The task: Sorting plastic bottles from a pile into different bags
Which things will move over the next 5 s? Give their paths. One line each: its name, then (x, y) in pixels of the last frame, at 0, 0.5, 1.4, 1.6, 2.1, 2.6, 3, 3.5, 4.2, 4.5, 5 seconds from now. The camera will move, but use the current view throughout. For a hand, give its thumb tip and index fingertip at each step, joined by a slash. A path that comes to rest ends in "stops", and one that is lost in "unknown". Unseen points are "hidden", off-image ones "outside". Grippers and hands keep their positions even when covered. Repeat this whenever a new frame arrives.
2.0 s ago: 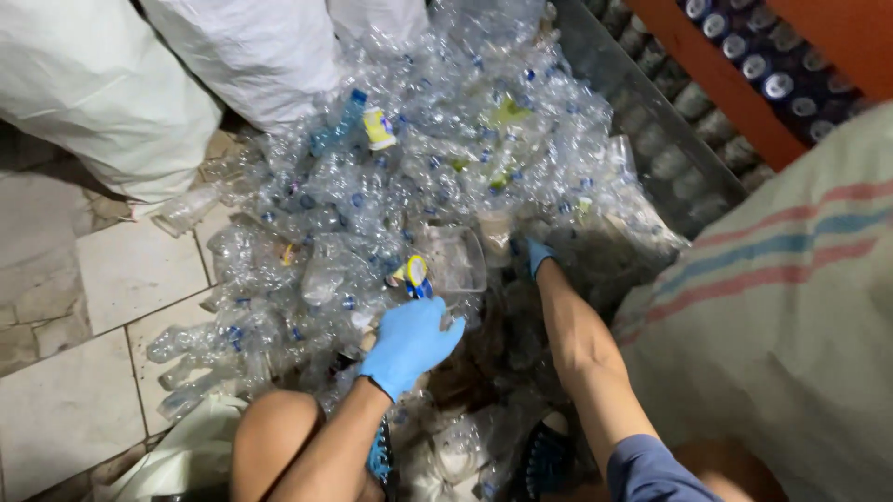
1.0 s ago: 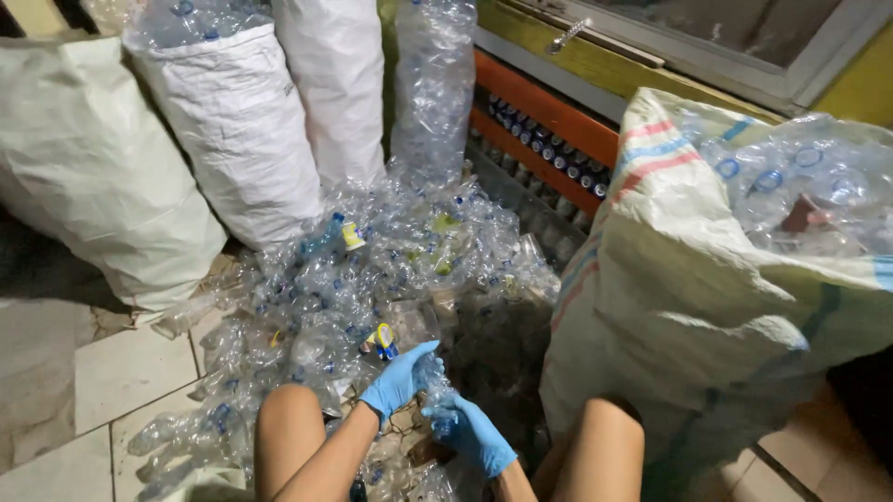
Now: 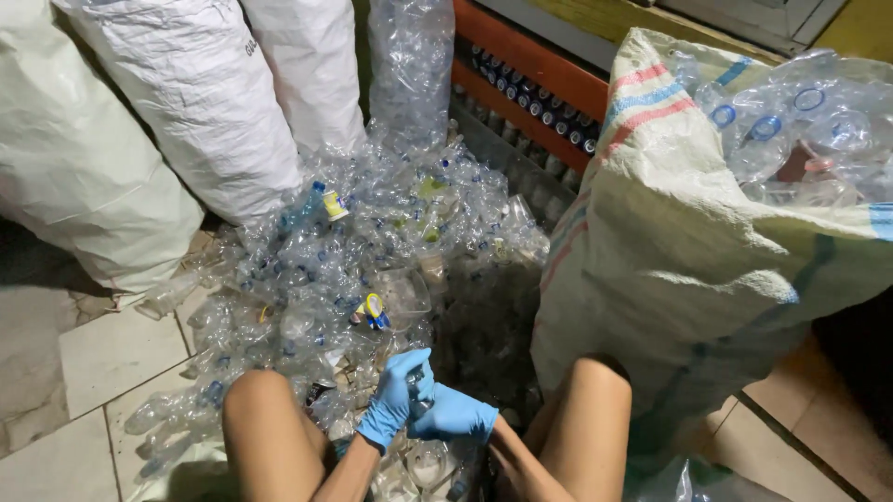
clear plastic bottle: (417, 392) (413, 386) (427, 391) (427, 393) (434, 403) (427, 374) (430, 360) (426, 347) (442, 385) (444, 419) (394, 389)
left hand: (423, 353)/(414, 372) (398, 334)/(406, 348) (448, 372)/(455, 362) (456, 379)/(437, 401) (467, 396)/(438, 411) (392, 327)/(395, 342) (393, 324)/(398, 349) (427, 301)/(418, 338) (462, 364)/(430, 378) (478, 396)/(449, 409) (408, 338)/(388, 372)
right hand: (418, 430)/(425, 423) (395, 400)/(426, 382) (419, 425)/(422, 424) (415, 436)/(410, 402) (409, 446)/(409, 434) (426, 381)/(438, 349) (424, 366)/(434, 355) (427, 361)/(437, 372) (433, 429)/(438, 419) (432, 484)/(462, 463) (391, 428)/(417, 423)

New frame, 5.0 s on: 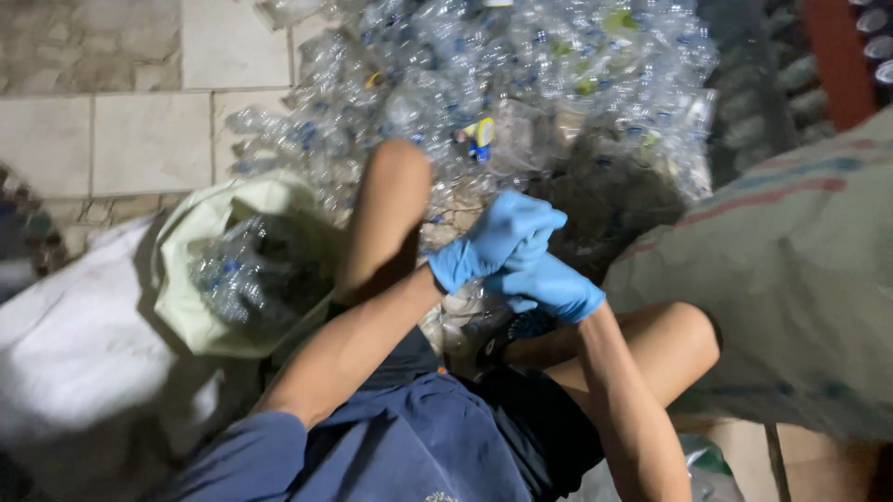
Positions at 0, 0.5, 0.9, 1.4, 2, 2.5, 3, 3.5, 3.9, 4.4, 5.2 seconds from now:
clear plastic bottle: (513, 258) (308, 182) (255, 233) (251, 241) hidden hidden hidden hidden hidden hidden hidden
clear plastic bottle with blue neck ring: hidden hidden hidden hidden hidden hidden hidden hidden hidden (606, 45) (585, 217)
left hand: (563, 215)/(523, 240) (298, 118)/(295, 173) (231, 200)/(236, 211) (258, 236)/(232, 224) (265, 260)/(253, 243) (257, 233)/(251, 234) (397, 85)/(399, 108) (536, 93)/(520, 117) (533, 86)/(504, 105) (521, 95)/(498, 106) (632, 198)/(621, 200)
right hand: (486, 289)/(517, 300) (439, 176)/(427, 184) (314, 181)/(319, 185) (316, 223)/(325, 225) (301, 198)/(307, 191) (330, 182)/(329, 190) (490, 66)/(493, 98) (584, 125)/(576, 139) (584, 67)/(591, 56) (586, 49)/(595, 45) (572, 252)/(547, 246)

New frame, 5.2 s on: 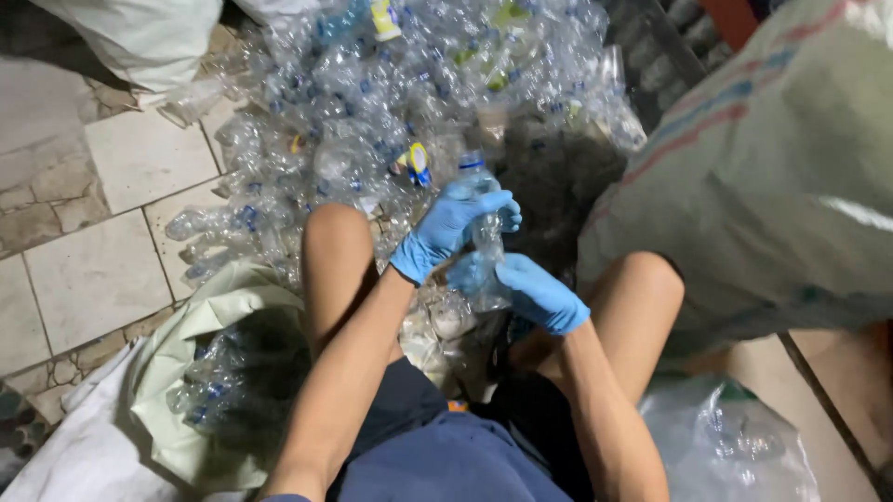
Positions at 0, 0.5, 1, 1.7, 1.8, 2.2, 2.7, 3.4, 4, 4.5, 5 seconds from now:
clear plastic bottle with blue neck ring: (483, 230) (502, 317) (481, 284) (526, 365) (526, 364) (498, 316) (473, 296) (462, 311) (479, 379) (448, 305) (472, 299)
left hand: (514, 201)/(507, 205) (499, 279)/(500, 315) (501, 250)/(489, 271) (540, 386)/(514, 358) (538, 383)/(518, 359) (537, 311)/(513, 319) (488, 262)/(479, 270) (460, 274)/(458, 289) (475, 382)/(473, 362) (430, 266)/(430, 275) (467, 237)/(478, 249)
right hand: (481, 265)/(465, 265) (513, 407)/(515, 398) (464, 322)/(486, 331) (510, 393)/(500, 390) (508, 398)/(503, 391) (470, 353)/(474, 343) (463, 318)/(474, 309) (465, 339)/(478, 321) (474, 427)/(490, 424) (468, 311)/(472, 302) (463, 327)/(475, 338)

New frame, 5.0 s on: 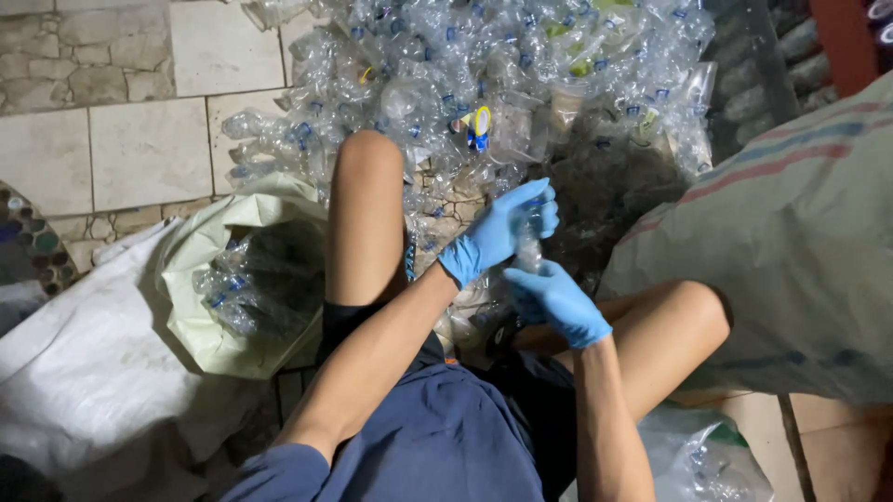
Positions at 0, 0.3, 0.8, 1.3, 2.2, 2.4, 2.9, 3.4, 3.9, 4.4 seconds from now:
clear plastic bottle with blue neck ring: (527, 244) (533, 226) (317, 200) (261, 232) hidden hidden hidden hidden hidden hidden
clear plastic bottle with blue neck ring: hidden hidden hidden hidden hidden hidden hidden hidden (564, 51) (538, 169)
left hand: (548, 177)/(552, 194) (553, 211)/(564, 217) (301, 167)/(333, 135) (291, 238)/(287, 246) (420, 129)/(404, 162) (551, 109)/(524, 121) (535, 135)/(514, 135) (534, 142)/(513, 141) (518, 89)/(496, 90) (556, 141)/(550, 148)
right hand: (507, 270)/(515, 284) (506, 264)/(512, 278) (559, 218)/(548, 217) (562, 212)/(552, 214) (529, 160)/(527, 170) (525, 135)/(530, 143) (532, 47)/(542, 31) (528, 48)/(525, 44) (550, 57)/(569, 34) (530, 166)/(562, 155)

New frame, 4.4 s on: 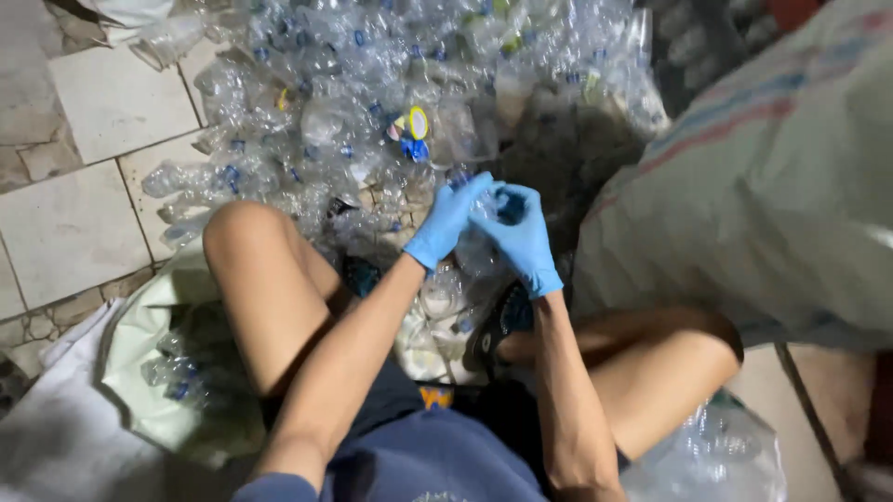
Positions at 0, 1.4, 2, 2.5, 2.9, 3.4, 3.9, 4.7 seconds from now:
clear plastic bottle with blue neck ring: (481, 209) (470, 248) (471, 242) (491, 271) (478, 250) (482, 230) (490, 238) (508, 219)
left hand: (494, 176)/(490, 181) (447, 203)/(456, 205) (485, 210)/(480, 226) (529, 235)/(504, 255) (484, 191)/(476, 204) (486, 191)/(489, 204) (495, 210)/(488, 220) (525, 214)/(518, 213)
right hand: (471, 213)/(502, 191) (473, 260)/(497, 229) (449, 271)/(456, 274) (480, 294)/(495, 305) (473, 282)/(503, 240) (484, 239)/(493, 248) (459, 264)/(478, 250) (498, 261)/(505, 245)

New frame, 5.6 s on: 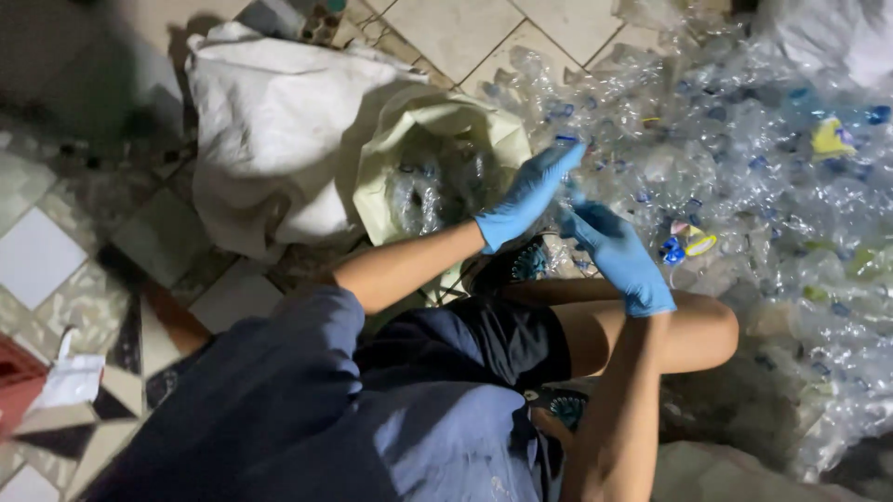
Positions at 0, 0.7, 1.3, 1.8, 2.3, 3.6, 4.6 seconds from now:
clear plastic bottle with blue neck ring: (567, 181) (438, 163) hidden hidden hidden hidden hidden
clear plastic bottle with blue neck ring: hidden hidden hidden hidden hidden (841, 361) (791, 367)
left hand: (580, 153)/(584, 144) (452, 152)/(439, 158) outside outside/(885, 223) (874, 241)/(837, 234) outside/(891, 354) (837, 380)/(814, 362)
right hand: (560, 222)/(568, 211) (564, 201)/(570, 211) (806, 258)/(796, 256) (660, 279)/(661, 281) (704, 237)/(709, 240) (774, 376)/(791, 385) (741, 368)/(731, 370)

